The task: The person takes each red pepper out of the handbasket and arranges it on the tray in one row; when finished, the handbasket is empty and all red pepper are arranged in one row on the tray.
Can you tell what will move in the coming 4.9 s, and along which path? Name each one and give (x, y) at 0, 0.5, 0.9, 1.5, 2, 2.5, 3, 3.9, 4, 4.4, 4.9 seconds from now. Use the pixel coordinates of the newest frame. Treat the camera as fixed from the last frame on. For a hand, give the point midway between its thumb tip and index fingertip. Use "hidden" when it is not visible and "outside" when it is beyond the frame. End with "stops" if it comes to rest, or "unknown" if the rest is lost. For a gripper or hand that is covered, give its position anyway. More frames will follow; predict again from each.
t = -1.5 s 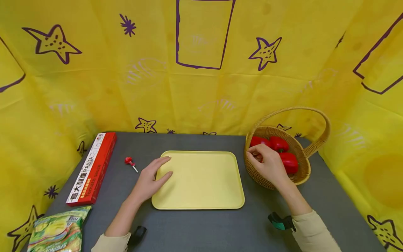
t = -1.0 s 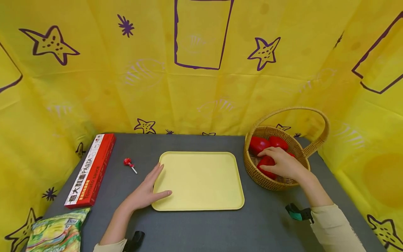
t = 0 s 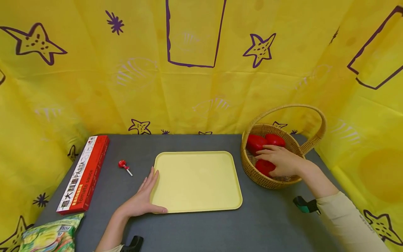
red bell pepper: (266, 167) (265, 168) (265, 163) (266, 158) (264, 154) (261, 151) (253, 150) (222, 158) (220, 159) (209, 162) (200, 164)
right hand: (261, 167) (261, 170) (261, 166) (261, 160) (263, 154) (262, 151) (256, 150) (223, 157) (221, 158) (210, 162) (202, 163)

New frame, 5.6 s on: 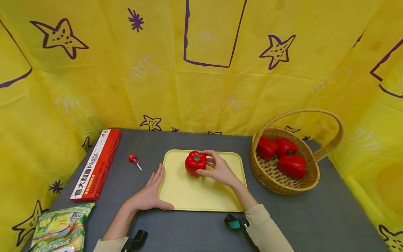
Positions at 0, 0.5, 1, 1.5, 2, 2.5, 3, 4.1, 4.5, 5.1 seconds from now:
red bell pepper: (196, 163) (187, 162) (179, 161) (174, 160) (171, 159) stops
right hand: (197, 163) (188, 161) (181, 161) (175, 158) (172, 158) (171, 160) (177, 157) (198, 160) (210, 159) (232, 158)

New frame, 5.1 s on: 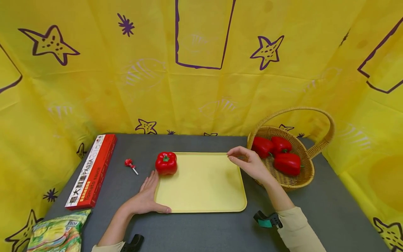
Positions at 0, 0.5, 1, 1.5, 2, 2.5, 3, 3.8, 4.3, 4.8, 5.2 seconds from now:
red bell pepper: (262, 147) (262, 147) (262, 147) (262, 146) (262, 146) (261, 151) (262, 155) (263, 156) (264, 156) (265, 154) (266, 152)
right hand: (227, 158) (247, 156) (258, 150) (261, 145) (263, 146) (262, 151) (263, 155) (263, 154) (265, 154) (265, 152) (266, 150)

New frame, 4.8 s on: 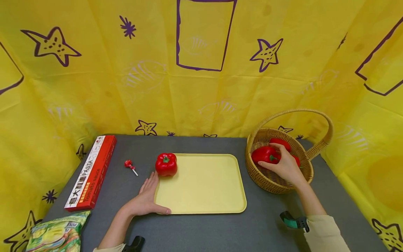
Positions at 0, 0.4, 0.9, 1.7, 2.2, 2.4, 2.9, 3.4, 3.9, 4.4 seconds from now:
red bell pepper: (265, 155) (266, 153) (256, 153) (227, 162) (215, 163) (209, 164) (200, 164) (195, 163) (191, 162) (188, 162)
right hand: (265, 153) (266, 151) (255, 150) (224, 159) (210, 162) (204, 163) (196, 163) (189, 162) (184, 161) (180, 160)

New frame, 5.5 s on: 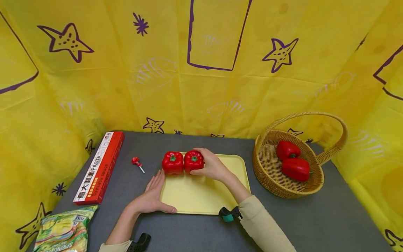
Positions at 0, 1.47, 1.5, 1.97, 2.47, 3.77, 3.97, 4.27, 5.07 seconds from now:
right hand: (189, 161) (217, 158) (218, 158) (235, 158) (254, 158) (291, 163) (295, 166) (299, 169) (292, 165)

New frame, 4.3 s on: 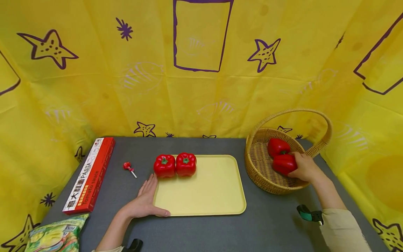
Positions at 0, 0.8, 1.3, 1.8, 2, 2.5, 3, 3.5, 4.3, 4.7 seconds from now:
red bell pepper: (285, 164) (282, 164) (277, 166) (275, 166) (275, 166) (275, 163) (271, 159) (259, 156) (239, 163) (232, 165)
right hand: (289, 166) (282, 163) (274, 164) (274, 165) (273, 165) (273, 162) (270, 157) (259, 157) (237, 162) (230, 165)

